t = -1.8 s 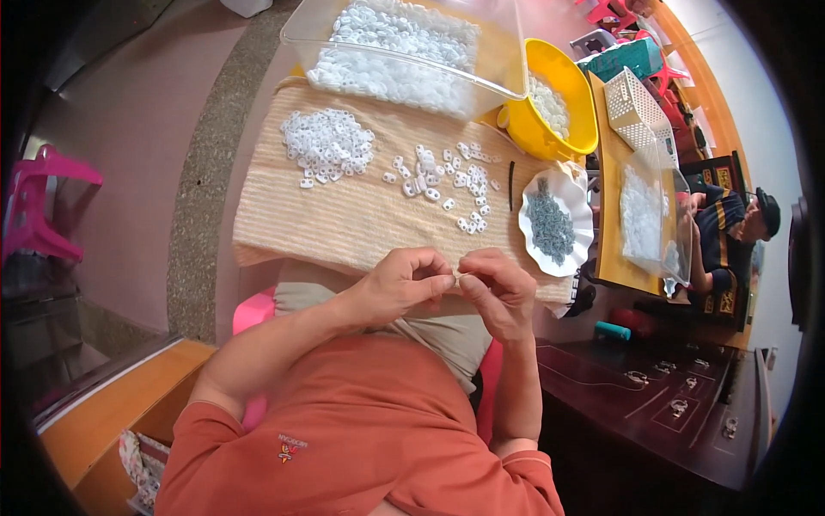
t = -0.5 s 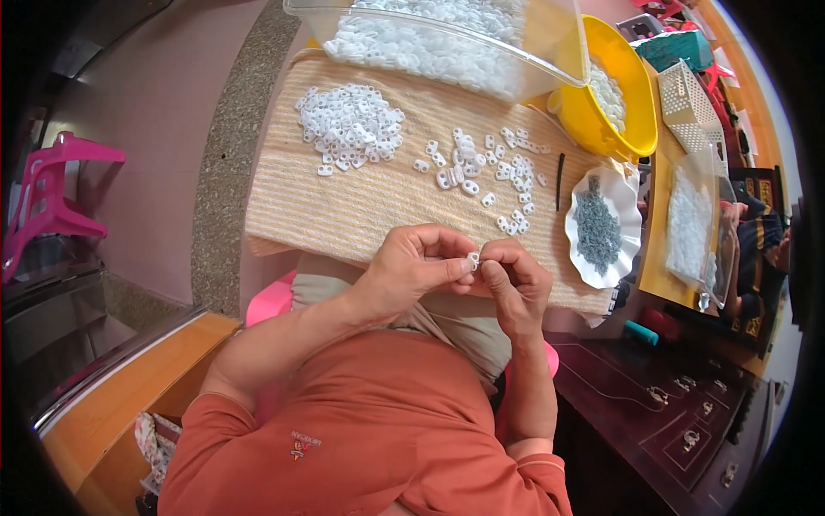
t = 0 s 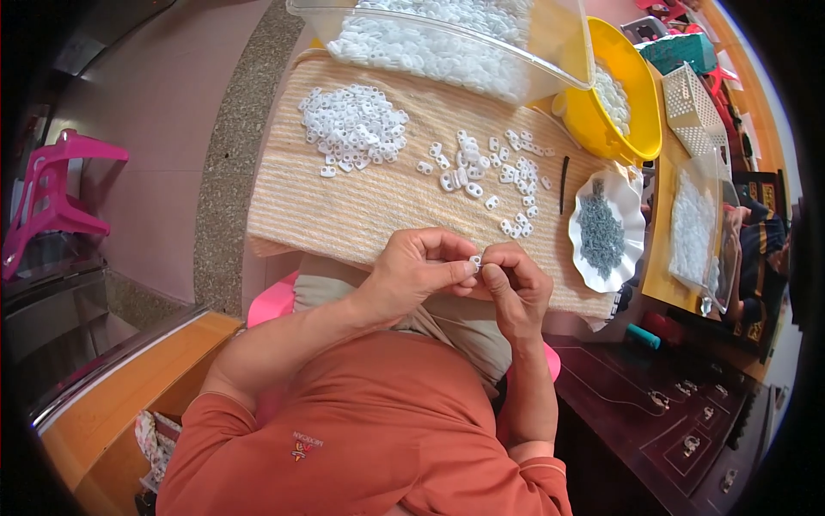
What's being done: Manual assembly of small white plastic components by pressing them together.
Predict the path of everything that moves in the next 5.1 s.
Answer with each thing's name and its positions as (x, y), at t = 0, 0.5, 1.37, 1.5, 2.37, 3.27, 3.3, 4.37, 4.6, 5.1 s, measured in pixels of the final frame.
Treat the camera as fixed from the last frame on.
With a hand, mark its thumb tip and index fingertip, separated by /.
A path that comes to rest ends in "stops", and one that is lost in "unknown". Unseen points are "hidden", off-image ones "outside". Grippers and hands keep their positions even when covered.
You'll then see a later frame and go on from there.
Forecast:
small white plastic base piece: (476, 263) (475, 262) (475, 260) (475, 257) (467, 243) stops
white plastic two-hole cover: hidden hidden hidden hidden hidden (502, 222) (501, 223) (477, 243) stops
left hand: (471, 265)/(476, 253) (470, 266)/(476, 256) (473, 262)/(474, 253) (472, 260)/(474, 250) (462, 249)/(463, 237) (457, 240)/(457, 229) stops
right hand: (487, 268)/(487, 264) (487, 266)/(486, 264) (485, 262)/(478, 260) (485, 260)/(479, 258) (497, 214)/(496, 199) (503, 226)/(502, 212) (501, 230)/(501, 214) (476, 252)/(472, 229) stops

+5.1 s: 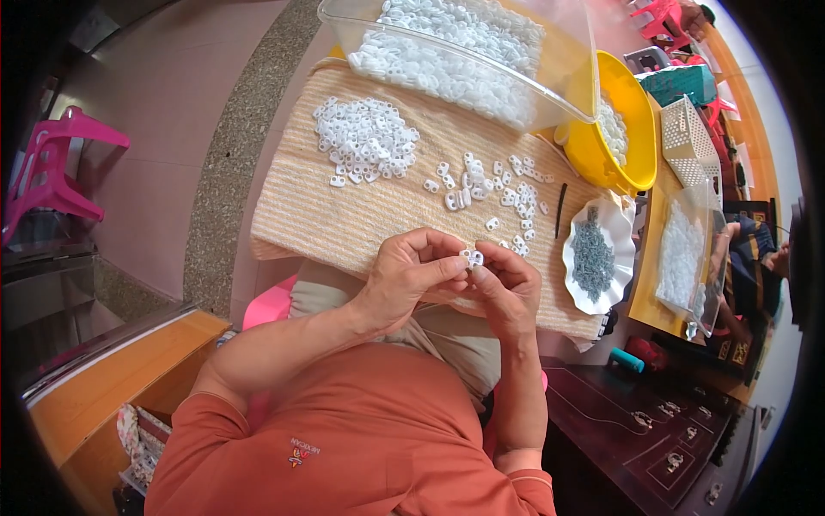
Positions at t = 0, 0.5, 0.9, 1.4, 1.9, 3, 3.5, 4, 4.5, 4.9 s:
small white plastic base piece: (465, 257) (466, 259) (466, 259) (466, 260) (467, 262) (471, 267) (474, 270) (474, 275) (471, 280) (471, 283)
white plastic two-hole cover: (476, 259) (483, 261) (485, 263) (485, 263) (482, 265) (480, 269) (480, 270) (482, 275) (476, 281) (476, 285)
left hand: (458, 259)/(459, 251) (459, 260)/(460, 252) (460, 263)/(462, 253) (462, 263)/(465, 253) (464, 264)/(465, 253) (465, 267)/(468, 260) (466, 267)/(470, 259) (468, 275)/(468, 263) (468, 278)/(466, 273) (465, 284)/(458, 275)
right hand: (475, 271)/(477, 246) (484, 272)/(484, 249) (487, 274)/(486, 250) (485, 276)/(485, 252) (482, 278)/(484, 253) (478, 282)/(481, 254) (476, 282)/(480, 253) (473, 288)/(479, 263) (467, 291)/(474, 270) (470, 294)/(469, 270)

